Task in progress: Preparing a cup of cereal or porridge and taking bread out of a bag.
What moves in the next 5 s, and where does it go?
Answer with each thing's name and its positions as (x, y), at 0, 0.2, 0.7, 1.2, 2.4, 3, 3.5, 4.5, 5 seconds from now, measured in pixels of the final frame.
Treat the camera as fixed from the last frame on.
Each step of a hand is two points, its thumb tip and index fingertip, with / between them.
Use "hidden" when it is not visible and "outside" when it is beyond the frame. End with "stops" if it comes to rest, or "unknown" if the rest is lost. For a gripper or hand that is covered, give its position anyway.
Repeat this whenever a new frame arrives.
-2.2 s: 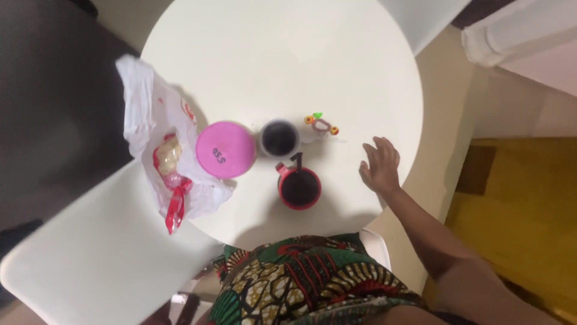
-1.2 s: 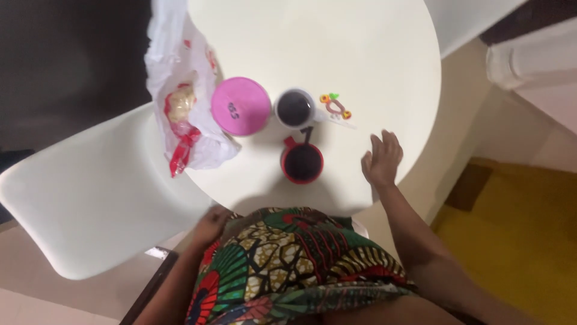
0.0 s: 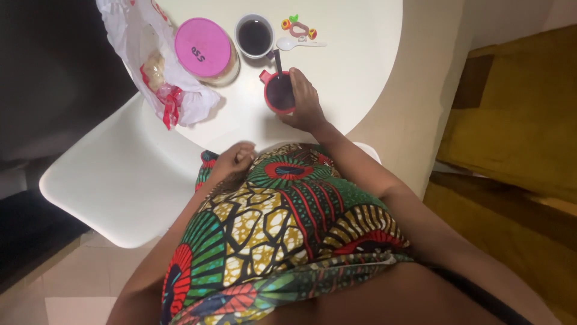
red mug: (281, 93) (281, 93) (281, 93) (281, 93) (281, 93) (281, 93) (281, 93) outside (274, 12)
left hand: (250, 155)/(251, 146) (247, 166)/(249, 157) (237, 169)/(241, 161) (229, 173)/(231, 162) (257, 173)/(252, 165) (272, 169)/(269, 157) (272, 159)/(268, 141) (224, 168)/(221, 163) (144, 130)/(133, 126)
right hand: (278, 113)/(294, 69) (277, 113)/(293, 70) (280, 110)/(297, 67) (284, 108)/(298, 66) (304, 95)/(318, 46) (322, 125)/(337, 53) (329, 110)/outside (280, 42)/outside (285, 72)/outside

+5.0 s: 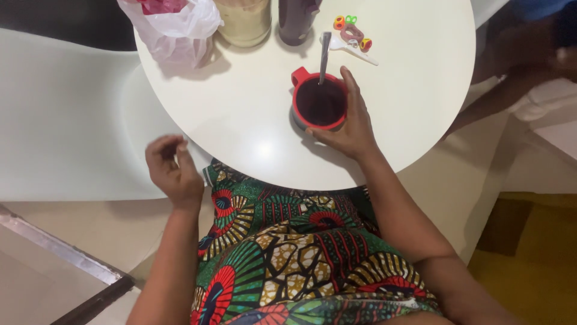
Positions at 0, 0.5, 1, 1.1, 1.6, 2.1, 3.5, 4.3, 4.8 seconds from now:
red mug: (320, 102) (322, 118) (316, 116) stops
clear jar of milk powder: (243, 20) (243, 20) (245, 11) (251, 18) (258, 99) (232, 105) (225, 178) (210, 207) (216, 178)
pink jar lid: hidden hidden outside outside (208, 62) (191, 68) (261, 154) (226, 183) (271, 152)
right hand: (307, 132)/(347, 67) (311, 146)/(348, 81) (320, 164)/(359, 98) (329, 164)/(371, 98) (332, 163)/(370, 101) (291, 177)/(289, 144) (249, 195)/(241, 126) (264, 237)/(196, 246) (292, 207)/(244, 164)

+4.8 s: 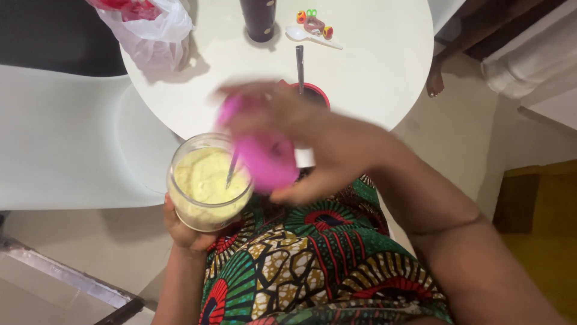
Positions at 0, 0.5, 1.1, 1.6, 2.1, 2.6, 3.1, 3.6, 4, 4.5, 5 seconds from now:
clear jar of milk powder: (210, 183) (219, 172) (249, 169) (250, 173) (246, 158) (239, 136) (230, 132) (220, 127) (222, 125) (217, 119) (227, 120)
pink jar lid: (260, 149) (371, 102) (341, 109) stops
blue-handled spoon: (232, 169) (232, 169) (271, 155) (277, 161) (268, 164) (275, 141) (303, 109) (332, 104) (326, 109) (320, 111) (231, 115)
left hand: (165, 192)/(200, 164) (162, 185)/(199, 153) (190, 177)/(217, 145) (192, 175)/(223, 149) (182, 160)/(217, 134) (174, 137)/(209, 120) (164, 138)/(205, 116) (154, 135)/(199, 109) (154, 134)/(197, 104) (150, 132)/(197, 100) (164, 132)/(199, 99)
right hand: (288, 205)/(232, 163) (363, 109)/(394, 92) (305, 159)/(294, 139) (314, 163)/(303, 153) (313, 157)/(301, 154) (315, 126)/(303, 126) (356, 95)/(345, 97) (380, 105)/(371, 102) (368, 120)/(363, 113) (368, 132)/(360, 131) (286, 122)/(278, 112)

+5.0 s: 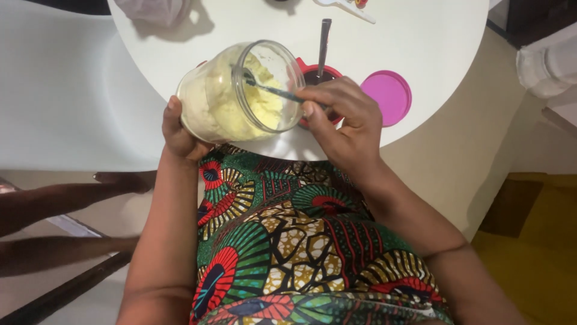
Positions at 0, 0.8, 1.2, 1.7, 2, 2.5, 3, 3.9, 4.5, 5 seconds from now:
blue-handled spoon: (278, 92) (300, 96) (364, 80) (361, 92) (355, 96) (344, 98) (292, 118) (306, 94) (365, 78) (355, 94)
right hand: (310, 103)/(303, 90) (339, 89)/(327, 85) (418, 87)/(406, 82) (389, 105)/(387, 95) (379, 114)/(377, 104) (393, 110)/(388, 99) (314, 111)/(304, 108) (342, 84)/(331, 83) (412, 86)/(403, 81) (381, 108)/(377, 100)

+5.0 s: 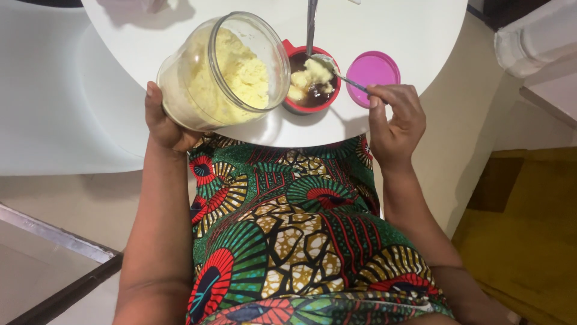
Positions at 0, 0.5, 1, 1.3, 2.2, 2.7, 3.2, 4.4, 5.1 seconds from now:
blue-handled spoon: (348, 81) (327, 91) (333, 94) (338, 86) (331, 96) (335, 86) (340, 77) (342, 77) (336, 98)
right hand: (376, 95)/(372, 87) (353, 104)/(346, 96) (358, 91)/(352, 88) (368, 88)/(363, 85) (341, 99)/(339, 91) (366, 90)/(359, 85) (370, 88)/(365, 81) (378, 88)/(375, 80) (355, 98)/(349, 92)

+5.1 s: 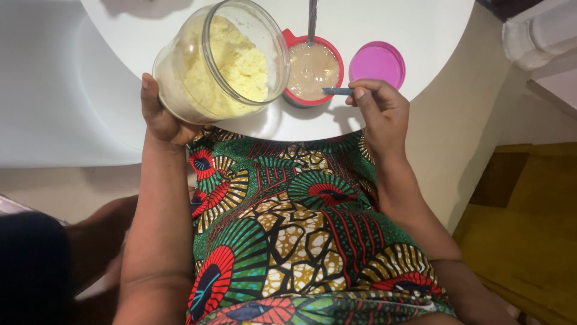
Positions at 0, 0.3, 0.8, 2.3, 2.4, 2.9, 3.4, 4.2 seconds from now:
blue-handled spoon: (337, 91) (339, 87) (347, 67) (350, 82) (352, 78) (353, 88) (348, 93) (353, 79)
right hand: (357, 91)/(352, 85) (369, 84)/(361, 83) (390, 78)/(385, 69) (394, 82)/(386, 79) (398, 79)/(390, 75) (392, 83)/(386, 78) (380, 85)/(371, 85) (401, 85)/(397, 77)

